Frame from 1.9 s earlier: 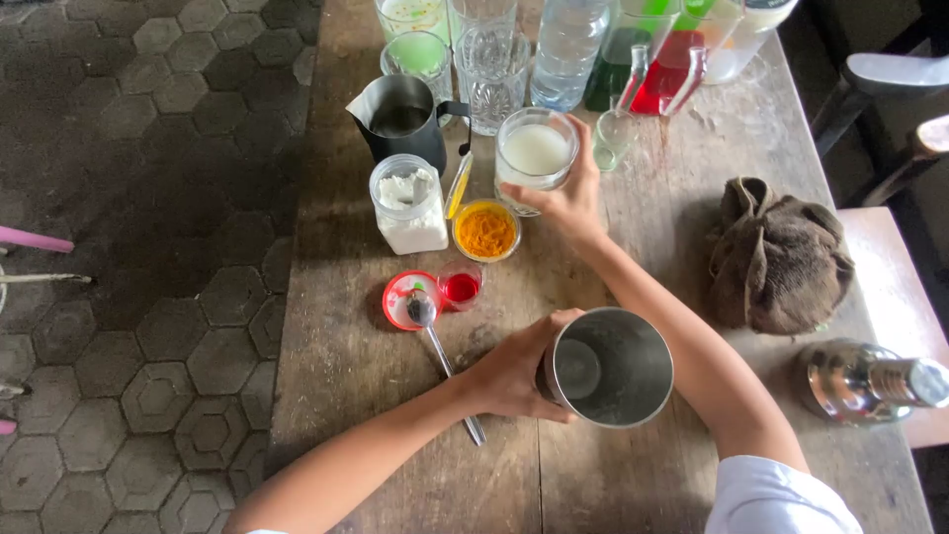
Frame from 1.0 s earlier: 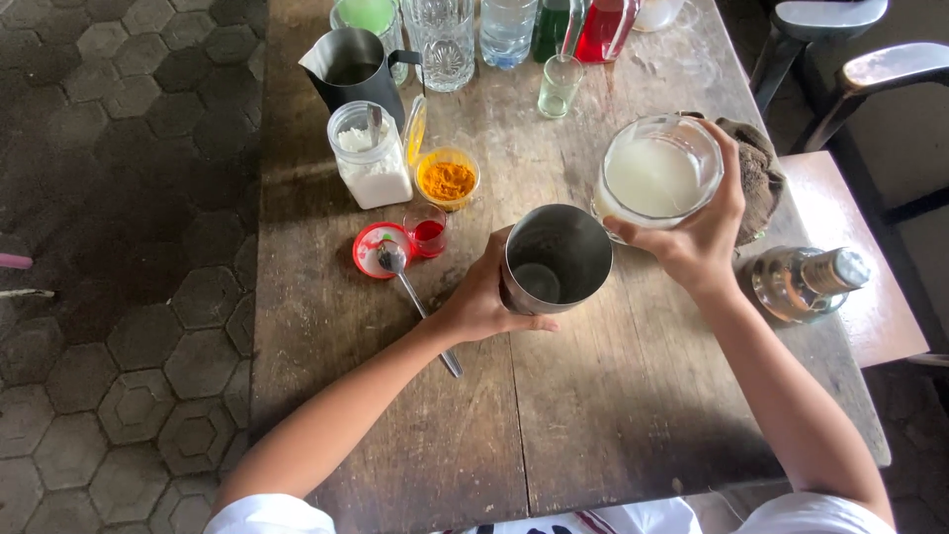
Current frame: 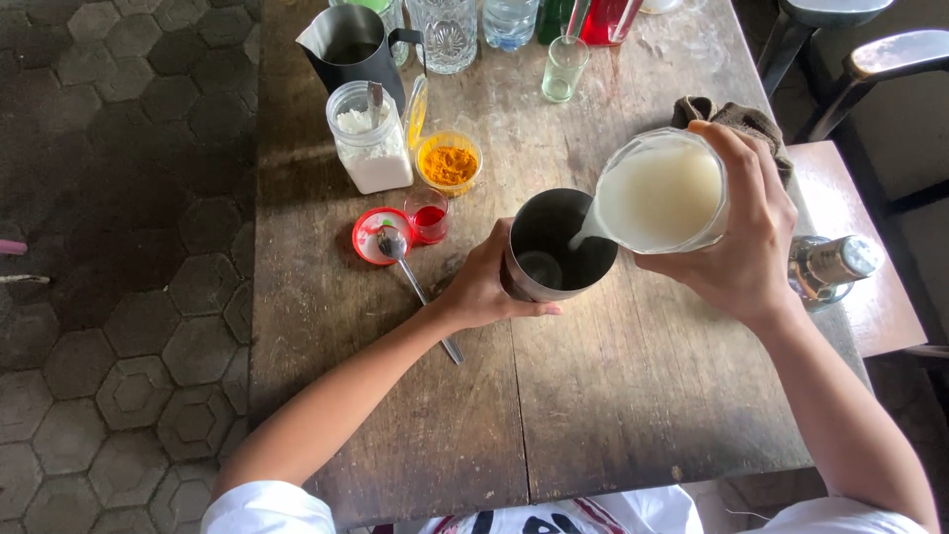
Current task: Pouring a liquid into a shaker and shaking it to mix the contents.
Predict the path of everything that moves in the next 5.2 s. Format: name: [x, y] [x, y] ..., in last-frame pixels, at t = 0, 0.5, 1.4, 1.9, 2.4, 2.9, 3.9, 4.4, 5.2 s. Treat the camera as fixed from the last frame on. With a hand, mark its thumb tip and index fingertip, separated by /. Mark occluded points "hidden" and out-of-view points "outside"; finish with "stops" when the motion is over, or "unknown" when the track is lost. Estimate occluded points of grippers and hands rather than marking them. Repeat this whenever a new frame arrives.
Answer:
clear patterned drinking glass: [663, 193] [654, 200] [647, 201] [644, 202] [655, 194] [675, 205] [678, 239] [680, 249] [683, 253]
steel shaker cup: [559, 246] [558, 246] [557, 246] [557, 245] [559, 245] [561, 245] [559, 243] [545, 226] [537, 227]
left hand: [554, 315]/[533, 231] [553, 315]/[533, 232] [552, 316]/[532, 231] [554, 317]/[535, 229] [553, 318]/[534, 233] [555, 316]/[534, 233] [556, 313]/[532, 228] [554, 286]/[516, 204] [551, 284]/[513, 211]
right hand: [629, 242]/[707, 132] [617, 234]/[685, 136] [604, 235]/[666, 138] [618, 248]/[668, 135] [625, 259]/[674, 120] [643, 263]/[706, 140] [622, 268]/[728, 196] [639, 291]/[731, 198] [647, 302]/[719, 190]

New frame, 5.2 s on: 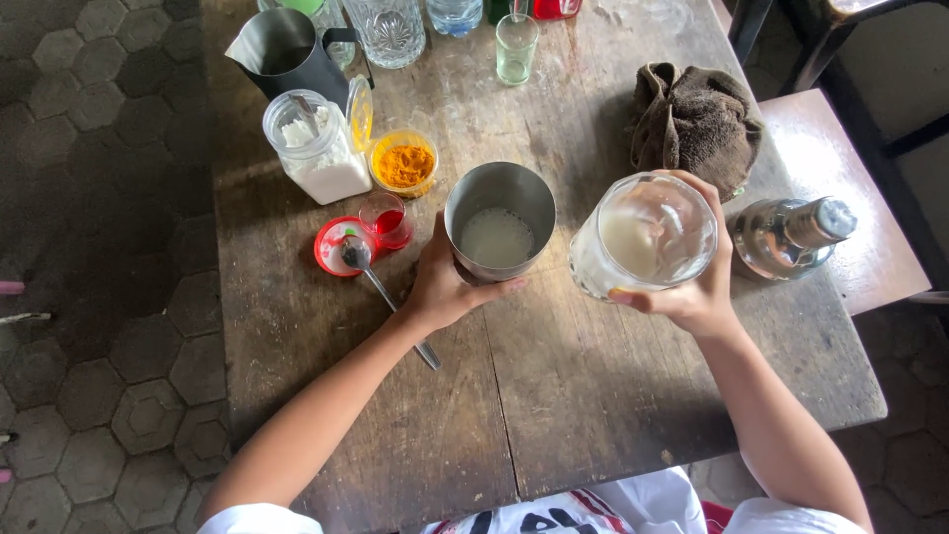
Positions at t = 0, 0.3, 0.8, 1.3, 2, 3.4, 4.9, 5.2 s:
clear patterned drinking glass: [644, 237] [638, 242] [627, 248] [639, 242] [631, 241] [636, 250] [632, 258] [630, 266]
left hand: [518, 280]/[472, 208] [521, 281]/[472, 210] [519, 281]/[470, 201] [512, 280]/[467, 195] [518, 282]/[463, 190] [517, 282]/[468, 198] stops
right hand: [611, 292]/[676, 167] [601, 306]/[658, 175] [588, 307]/[649, 186] [603, 298]/[660, 173] [599, 300]/[648, 177] [612, 314]/[650, 183] [604, 324]/[634, 193] [602, 333]/[630, 199]

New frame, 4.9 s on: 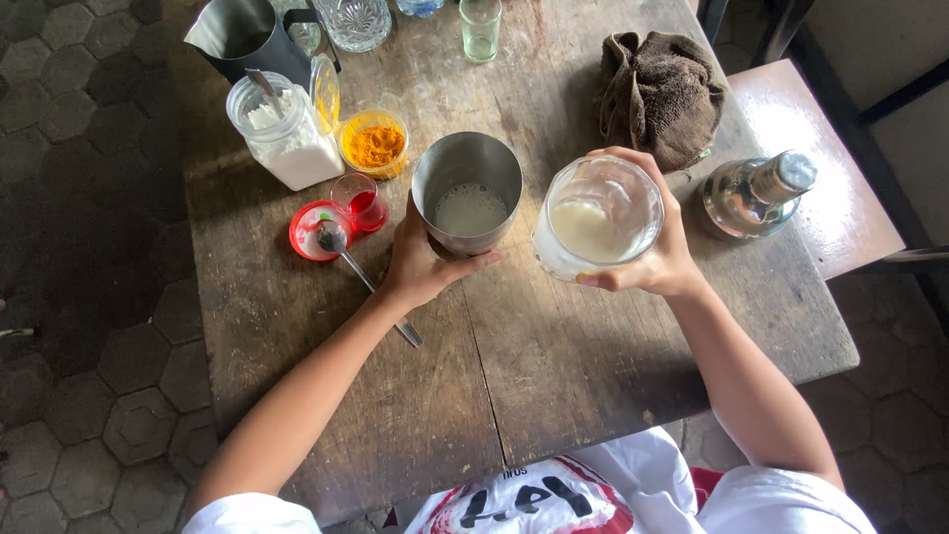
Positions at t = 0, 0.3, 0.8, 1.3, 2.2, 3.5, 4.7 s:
clear patterned drinking glass: [598, 218] [596, 225] [607, 188] [551, 108] [513, 120] [498, 113] [469, 125]
steel shaker cup: [467, 194] [466, 192] [469, 193] [475, 195] [478, 197] [462, 216] [456, 228]
right hand: [574, 284]/[596, 154] [572, 294]/[591, 159] [581, 261]/[622, 117] [527, 170]/[557, 20] [498, 161]/[499, 48] [458, 128]/[415, 157] [462, 134]/[396, 186]

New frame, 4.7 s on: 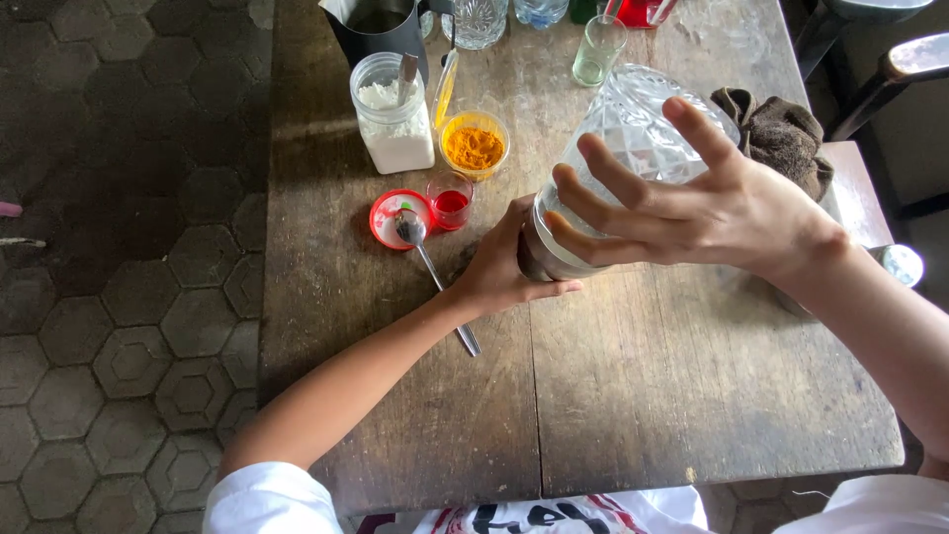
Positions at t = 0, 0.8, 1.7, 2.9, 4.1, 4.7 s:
clear patterned drinking glass: [630, 160] [631, 165] [632, 163] [706, 148] [665, 112] [572, 81]
steel shaker cup: [552, 249] [550, 252] [550, 251] [580, 225] [581, 222] [578, 233]
right hand: [612, 165]/[539, 205] [596, 178]/[534, 209] [604, 175]/[532, 210] [649, 211]/[738, 80] [604, 153]/[700, 62] [531, 120]/[599, 35]

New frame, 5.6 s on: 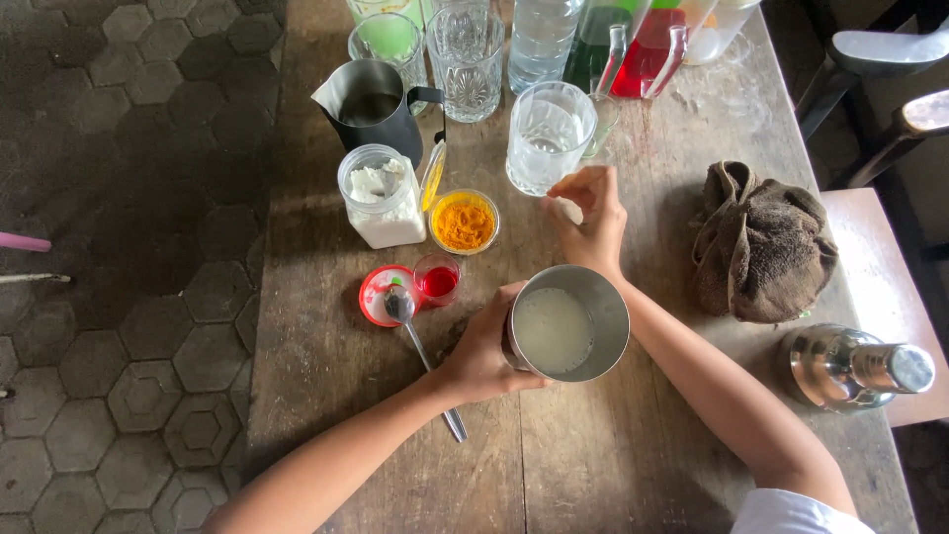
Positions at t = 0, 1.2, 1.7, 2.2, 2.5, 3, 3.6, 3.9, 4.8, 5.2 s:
steel shaker cup: [566, 325] [566, 319] [566, 312] [588, 314] [593, 314] [594, 313] [588, 352] [583, 359] stops
domed steel shaker lid: [851, 369] [851, 369] [851, 369] [853, 372] [828, 368] [822, 345] [691, 340] [667, 373] [650, 371] [647, 378]
left hand: [550, 376]/[538, 283] [560, 379]/[541, 282] [571, 379]/[546, 288] [596, 382]/[569, 291] [601, 382]/[583, 303] [598, 383]/[577, 297] [607, 395]/[581, 295] [606, 393]/[579, 294] [602, 389]/[579, 288] [602, 389]/[581, 295]
right hand: [549, 200]/[575, 185] [555, 241]/[548, 222] [676, 332]/[675, 306] [836, 386]/[869, 340] [816, 380]/[837, 341] [855, 343]/[856, 300] [715, 283]/[699, 242] [657, 334]/[657, 272] [600, 355]/[643, 280] [600, 378]/[640, 285]

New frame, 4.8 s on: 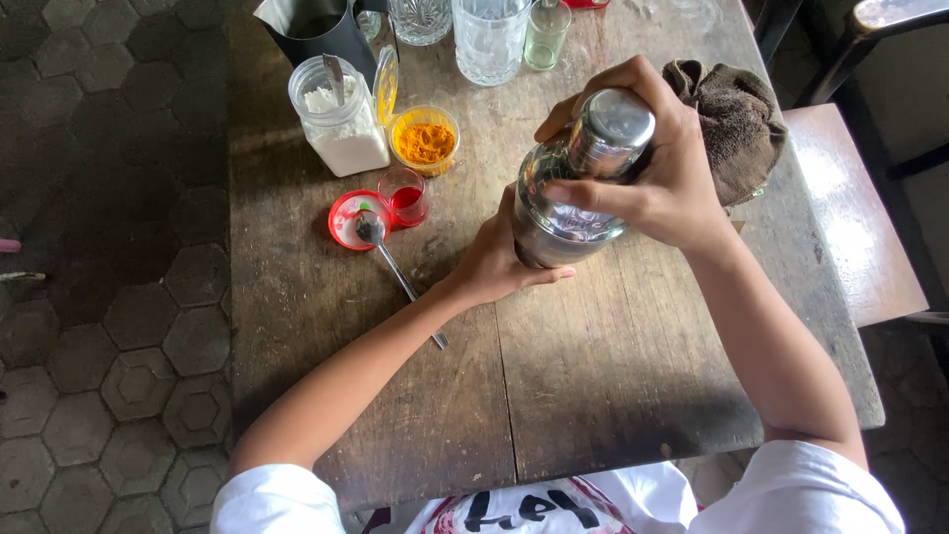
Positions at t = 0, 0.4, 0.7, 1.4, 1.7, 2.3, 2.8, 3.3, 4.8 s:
domed steel shaker lid: [581, 175] [578, 180] [579, 184] [601, 182] [597, 171] [600, 179] [631, 195] [631, 178] [617, 178]
bunched brown cloth: [731, 129] [731, 129] [731, 129] [731, 129] [731, 129] [731, 129] [710, 149] [723, 321] [693, 155]
left hand: [569, 279]/[540, 185] [569, 278]/[543, 191] [571, 279]/[542, 192] [689, 190]/[713, 110] [667, 155]/[691, 125] [656, 182]/[672, 141] [646, 167]/[659, 140] [631, 166]/[635, 138] [625, 188]/[658, 112]
right hand: [544, 194]/[579, 114] [546, 214]/[576, 119] [546, 214]/[584, 110] [584, 168]/[595, 141] [567, 188]/[589, 142] [572, 208]/[578, 139] [653, 177]/[683, 92] [690, 358]/[697, 301] [642, 173]/[660, 121]

